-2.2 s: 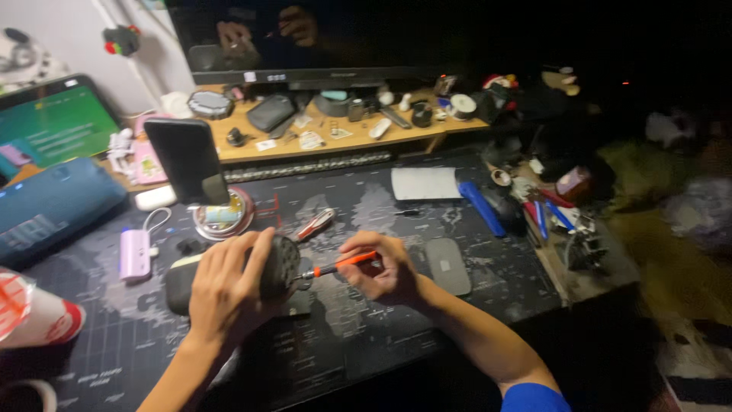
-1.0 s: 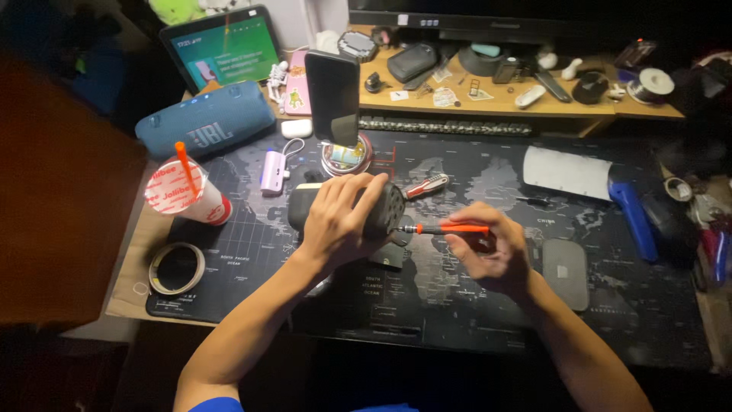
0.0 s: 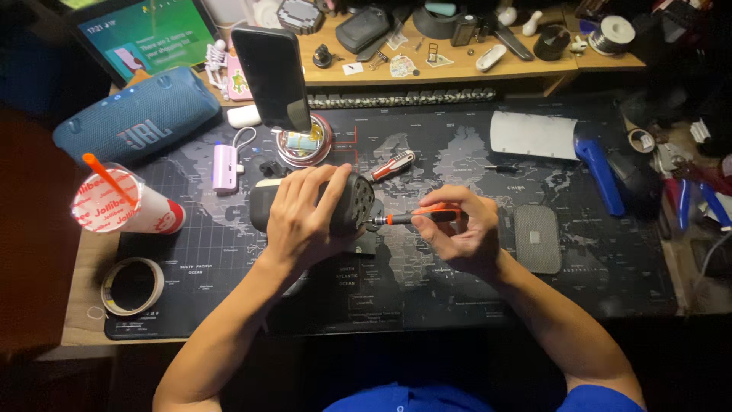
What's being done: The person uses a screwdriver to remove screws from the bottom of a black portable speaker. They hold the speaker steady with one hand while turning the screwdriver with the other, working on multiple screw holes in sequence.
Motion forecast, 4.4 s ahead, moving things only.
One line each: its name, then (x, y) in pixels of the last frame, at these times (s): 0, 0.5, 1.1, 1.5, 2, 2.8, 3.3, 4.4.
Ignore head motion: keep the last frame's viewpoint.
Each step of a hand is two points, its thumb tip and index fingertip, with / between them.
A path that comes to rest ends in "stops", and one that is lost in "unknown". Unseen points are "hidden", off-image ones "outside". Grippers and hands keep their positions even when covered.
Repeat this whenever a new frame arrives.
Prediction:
orange and black screwdriver: (416, 216) (414, 212) (416, 215) (451, 192) (401, 202) (425, 191) (423, 192) (433, 208)
left hand: (352, 200)/(353, 165) (372, 224)/(344, 164) (373, 219)/(348, 164) (362, 205)/(335, 155) (364, 209)/(336, 157) (381, 232)/(358, 199) (368, 211)/(361, 210) (365, 209)/(363, 211)
right hand: (412, 215)/(421, 204) (412, 214)/(421, 193) (418, 207)/(429, 203) (445, 191)/(447, 185) (394, 203)/(400, 195) (446, 181)/(438, 175) (441, 184)/(435, 178) (450, 211)/(450, 199)

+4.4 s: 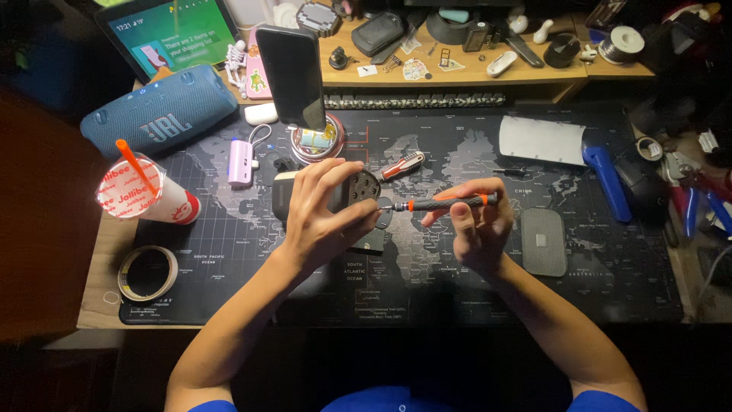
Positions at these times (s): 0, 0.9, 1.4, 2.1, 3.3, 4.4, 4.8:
black portable speaker: (325, 196) (326, 197) (328, 199) (331, 200) (308, 192) stops
orange and black screwdriver: (441, 204) (448, 198) (434, 210) (427, 218) (411, 203) (415, 209) (414, 208)
left hand: (376, 203)/(374, 205) (383, 212)/(382, 189) (384, 214)/(369, 163) (383, 219)/(374, 169) (364, 203)/(363, 161) (358, 207)/(365, 165) (356, 207)/(366, 166)
right hand: (458, 206)/(459, 195) (467, 200)/(464, 192) (449, 214)/(454, 203) (437, 223)/(444, 210) (417, 202)/(417, 197) (418, 210)/(409, 207) (420, 203)/(414, 206)

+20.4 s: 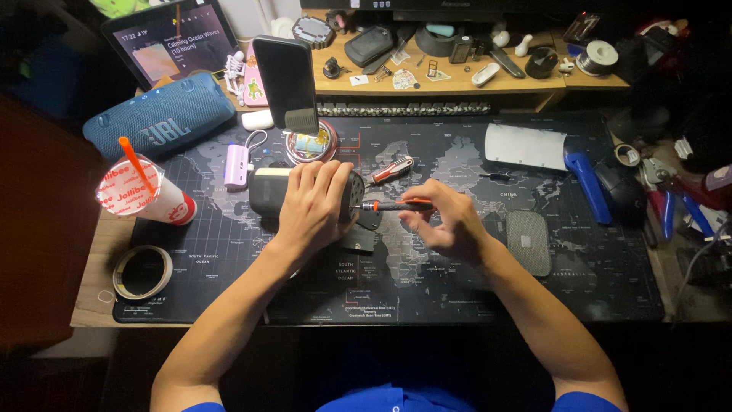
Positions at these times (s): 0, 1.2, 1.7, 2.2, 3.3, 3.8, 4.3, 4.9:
right hand: (399, 212)/(400, 200) (404, 206)/(417, 194) (404, 211)/(417, 199) stops

